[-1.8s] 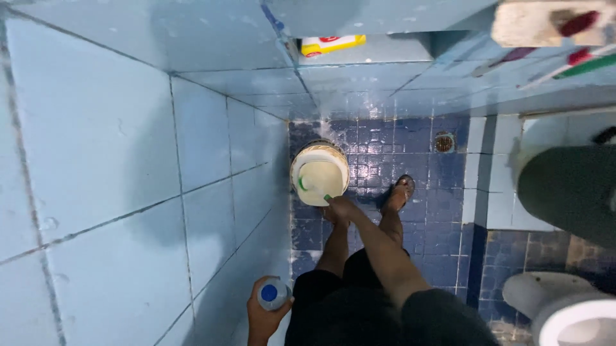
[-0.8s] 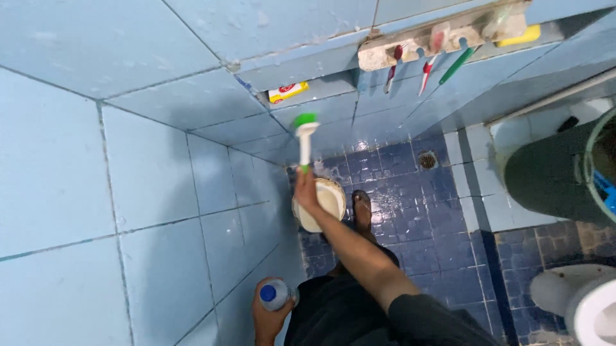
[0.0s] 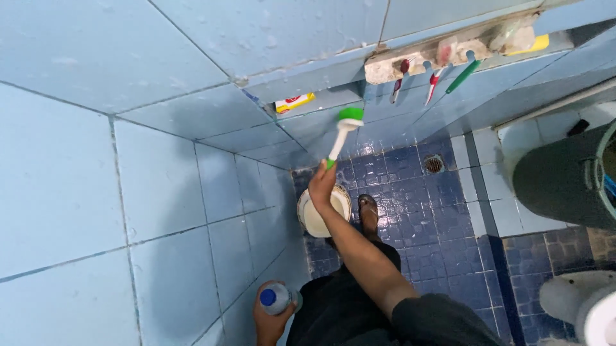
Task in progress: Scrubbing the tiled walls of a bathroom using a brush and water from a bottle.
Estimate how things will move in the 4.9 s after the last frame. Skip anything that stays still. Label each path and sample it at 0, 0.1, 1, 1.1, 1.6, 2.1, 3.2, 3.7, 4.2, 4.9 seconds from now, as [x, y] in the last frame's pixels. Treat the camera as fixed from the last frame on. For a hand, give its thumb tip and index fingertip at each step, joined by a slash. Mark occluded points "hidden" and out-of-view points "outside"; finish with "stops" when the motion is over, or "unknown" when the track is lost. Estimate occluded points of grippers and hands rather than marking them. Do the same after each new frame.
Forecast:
green and white scrub brush: [340, 140] [303, 149] [316, 153] [339, 143] [306, 147] [286, 160] [340, 140] [381, 131] [403, 127] [447, 125]
plastic bottle with blue cap: [277, 299] [278, 297] [278, 297] [279, 296] [280, 298] [283, 309] [279, 292] [279, 281] [285, 277] [351, 243]
left hand: [296, 302]/[278, 283] [297, 299]/[279, 282] [298, 300]/[279, 281] [299, 298]/[280, 281] [300, 303]/[280, 283] [302, 311]/[282, 295] [297, 292]/[275, 278] [298, 286]/[276, 267] [304, 281]/[287, 264] [371, 245]/[352, 229]
right hand: [324, 162]/[321, 162] [304, 176]/[313, 156] [333, 170]/[339, 166] [344, 163]/[350, 164] [317, 168]/[324, 167] [304, 175]/[311, 172] [358, 159]/[370, 159] [395, 152]/[407, 154] [417, 148]/[427, 150] [463, 145]/[471, 150]

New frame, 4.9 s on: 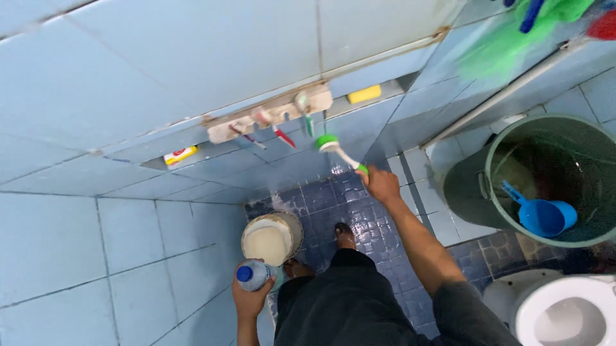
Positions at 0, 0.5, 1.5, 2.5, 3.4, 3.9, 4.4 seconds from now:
green and white scrub brush: [344, 156] [387, 139] [344, 160] [443, 238] [445, 254] [388, 160] [366, 237]
plastic bottle with blue cap: [255, 276] [282, 262] [285, 263] [313, 201] [332, 201] [266, 303] outside
left hand: [274, 275]/[257, 262] [300, 263]/[283, 249] [303, 265]/[283, 249] [318, 168]/[323, 184] [346, 179]/[341, 180] [275, 282]/[257, 275] [283, 327]/[279, 323]
right hand: [357, 173]/[369, 175] [395, 162]/[397, 162] [356, 175]/[357, 189] [438, 243]/[433, 249] [440, 258]/[442, 270] [389, 171]/[380, 180] [373, 245]/[369, 258]

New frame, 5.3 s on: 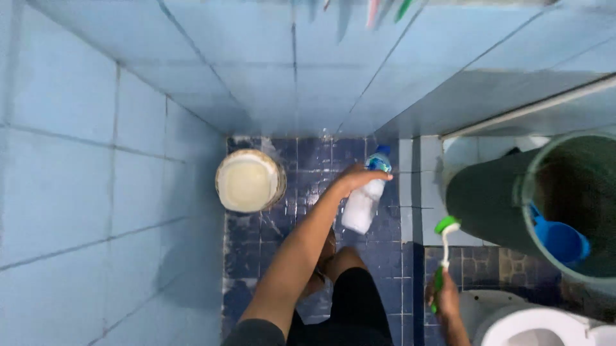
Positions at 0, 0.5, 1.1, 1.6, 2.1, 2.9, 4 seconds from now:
green and white scrub brush: [445, 255] [257, 183] [303, 101] [258, 103] [253, 107] [314, 96] [368, 94]
plastic bottle with blue cap: [367, 192] [294, 214] [284, 217] [289, 221] [291, 222] [289, 221] [288, 217]
left hand: [392, 178]/[375, 175] [303, 223]/[291, 205] [293, 220]/[277, 208] [296, 226]/[288, 213] [297, 228]/[291, 215] [295, 226]/[289, 213] [295, 224]/[288, 209]
right hand: [447, 268]/[432, 278] [272, 189]/[284, 188] [315, 124]/[323, 121] [285, 109]/[279, 102] [288, 113]/[278, 105] [332, 113]/[336, 103] [372, 115]/[379, 114]

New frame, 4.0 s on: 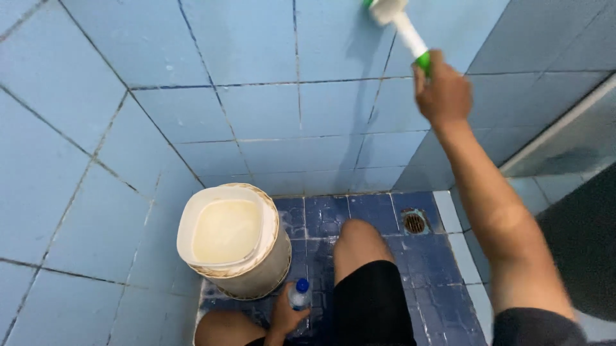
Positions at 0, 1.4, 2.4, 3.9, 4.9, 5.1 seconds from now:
green and white scrub brush: [406, 31] [371, 81] [420, 84] [433, 44] [349, 14] [273, 35]
right hand: [416, 67]/[427, 63] [396, 101]/[408, 103] [431, 114]/[442, 110] [430, 96]/[446, 78] [370, 52]/[375, 24] [320, 70]/[314, 49]

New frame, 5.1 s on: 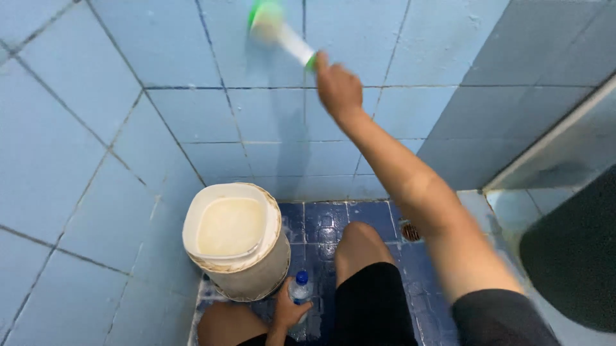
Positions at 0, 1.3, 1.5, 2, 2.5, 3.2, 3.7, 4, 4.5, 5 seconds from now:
green and white scrub brush: [287, 38] [441, 315] [439, 312] [426, 315] [429, 319] [256, 189] [277, 118] [274, 132] [267, 148] [293, 169]
plastic bottle with blue cap: [300, 291] [307, 166] [307, 166] [320, 183] [238, 168] [153, 202] [248, 312] [297, 312] [296, 308] [297, 305]
left hand: [312, 301]/[297, 277] [301, 128]/[312, 146] [304, 131]/[309, 145] [346, 161]/[334, 173] [275, 163]/[248, 158] [181, 195]/[149, 180] [269, 314]/[249, 294] [310, 320]/[291, 295] [307, 316]/[291, 293] [310, 315]/[293, 290]
right hand: [329, 73]/[324, 53] [434, 336]/[440, 342] [433, 333]/[437, 340] [422, 336]/[425, 342] [423, 344]/[426, 345] [284, 202]/[287, 190] [296, 142]/[305, 139] [286, 150]/[300, 149] [277, 161]/[292, 159] [300, 180]/[314, 183]

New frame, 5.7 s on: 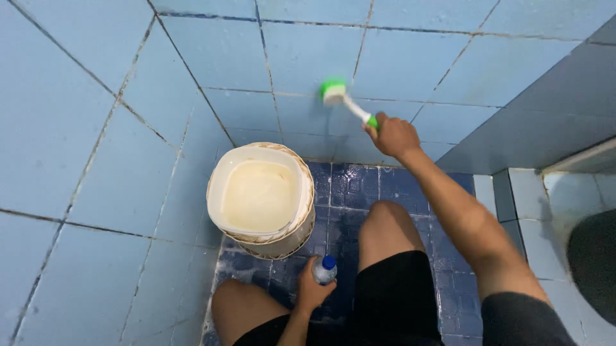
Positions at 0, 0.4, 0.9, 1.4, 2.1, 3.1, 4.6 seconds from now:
green and white scrub brush: [351, 106] [291, 67] [287, 66] [259, 91] [257, 117] [349, 119] [217, 174]
plastic bottle with blue cap: [324, 271] [329, 271] [327, 277] [321, 278] [314, 280] [287, 246] [254, 294]
white bucket with nested plastic tub: [261, 198] [261, 198] [261, 198] [261, 198] [261, 198] [300, 172] [335, 160]
left hand: [335, 281]/[324, 259] [339, 281]/[324, 254] [339, 286]/[318, 260] [332, 287]/[316, 264] [327, 286]/[308, 265] [301, 253]/[284, 225] [270, 293]/[247, 280]
right hand: [365, 126]/[379, 126] [305, 98]/[320, 93] [290, 95]/[304, 100] [276, 110]/[289, 101] [267, 127]/[289, 133] [349, 158]/[352, 156] [227, 192]/[227, 193]

